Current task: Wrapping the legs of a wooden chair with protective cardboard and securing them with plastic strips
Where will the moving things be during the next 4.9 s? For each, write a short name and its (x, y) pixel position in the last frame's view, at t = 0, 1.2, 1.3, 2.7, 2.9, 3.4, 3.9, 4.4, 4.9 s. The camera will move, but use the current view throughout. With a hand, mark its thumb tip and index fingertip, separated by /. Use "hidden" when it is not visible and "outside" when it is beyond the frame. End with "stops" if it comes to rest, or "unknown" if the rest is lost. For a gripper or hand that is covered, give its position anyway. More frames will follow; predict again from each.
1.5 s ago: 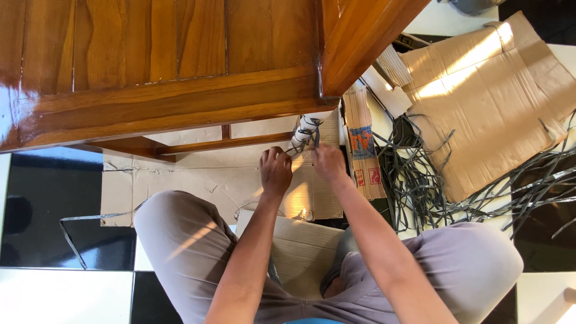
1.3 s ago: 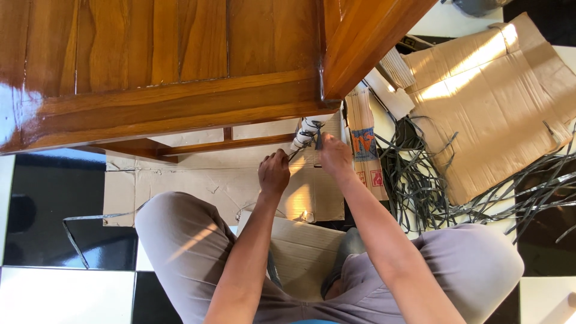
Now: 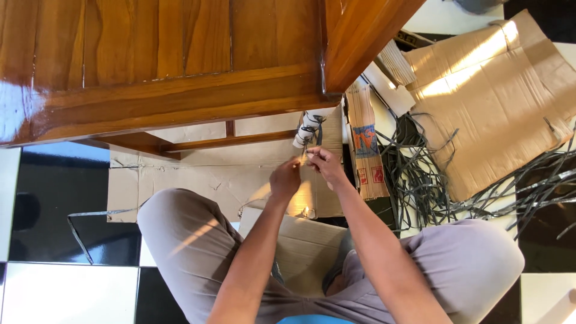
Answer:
black plastic tie strip: (304, 153) (302, 152) (303, 151) (300, 148) (300, 147) (298, 148) (299, 146) stops
left hand: (295, 166)/(297, 167) (298, 149)/(298, 149) (299, 149)/(299, 150) (289, 142)/(290, 144) (290, 141)/(290, 142) (297, 145)/(299, 146) (289, 147)/(293, 142) (284, 160)/(288, 153) (309, 184)/(308, 180)
right hand: (309, 156)/(307, 150) (304, 154)/(305, 152) (304, 154)/(305, 151) (311, 155)/(310, 153) (308, 158)/(307, 157) (302, 160)/(301, 162) (316, 173)/(314, 171) (322, 192)/(319, 189) (339, 191)/(339, 188)

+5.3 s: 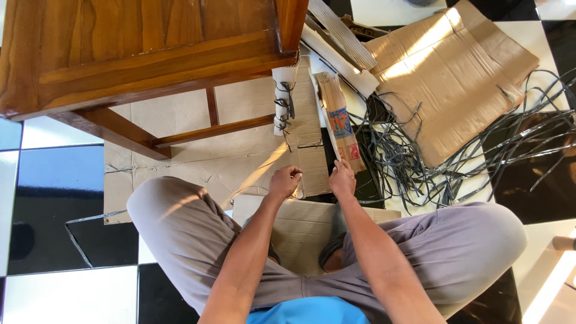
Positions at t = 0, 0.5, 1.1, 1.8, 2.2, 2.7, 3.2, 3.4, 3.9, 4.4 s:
cardboard piece with red and blue print: (339, 123) (327, 123) (306, 124) stops
plain corrugated cardboard strip: (340, 62) (340, 62) (340, 62) (334, 44) (314, 78) (310, 111) (300, 120) (301, 134) (301, 118) (293, 126)
left hand: (299, 177)/(302, 174) (300, 176)/(302, 174) (306, 169)/(307, 165) (308, 166)/(304, 164) (307, 162)/(302, 159) (303, 151)/(298, 148) (301, 142)/(293, 145) (309, 153)/(305, 152) (313, 153)/(305, 140) (309, 155)/(301, 144)
right hand: (335, 165)/(335, 159) (328, 164)/(323, 157) (345, 133)/(345, 128) (352, 101)/(353, 98) (325, 143)/(332, 131) (291, 188)/(293, 177) (309, 178)/(303, 170) (318, 167)/(312, 160) (338, 127)/(338, 123) (338, 109)/(337, 102)

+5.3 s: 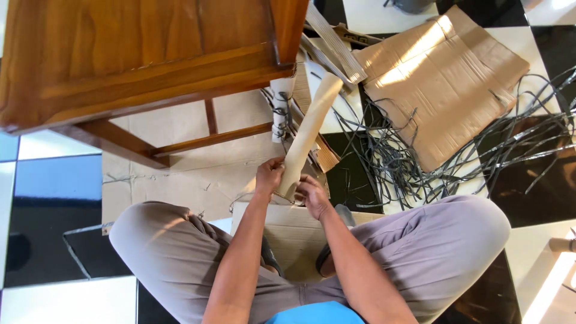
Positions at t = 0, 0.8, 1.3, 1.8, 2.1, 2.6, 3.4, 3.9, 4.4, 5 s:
plain corrugated cardboard strip: (308, 135) (318, 151) (316, 81) (320, 96) stops
folded corrugated cardboard strip: (322, 59) (322, 59) (322, 59) (322, 59) (317, 59) (314, 67) (311, 86) (312, 131) (318, 145) (325, 141)
cardboard strip with green mark: hidden hidden hidden hidden hidden hidden hidden (304, 138) (306, 144) (302, 152)
left hand: (284, 167)/(284, 158) (293, 184)/(296, 176) (301, 173)/(299, 164) (305, 170)/(302, 160) (306, 173)/(302, 163) (305, 171)/(302, 162) (311, 168)/(305, 155) (305, 165)/(303, 157) (316, 158)/(304, 151) (305, 165)/(297, 159)
right hand: (298, 184)/(297, 177) (302, 173)/(314, 166) (329, 130)/(331, 112) (338, 104)/(340, 92) (337, 105)/(331, 96) (335, 106)/(329, 98) (330, 133)/(325, 120) (337, 158)/(333, 148) (336, 175)/(332, 166) (351, 180)/(350, 169)

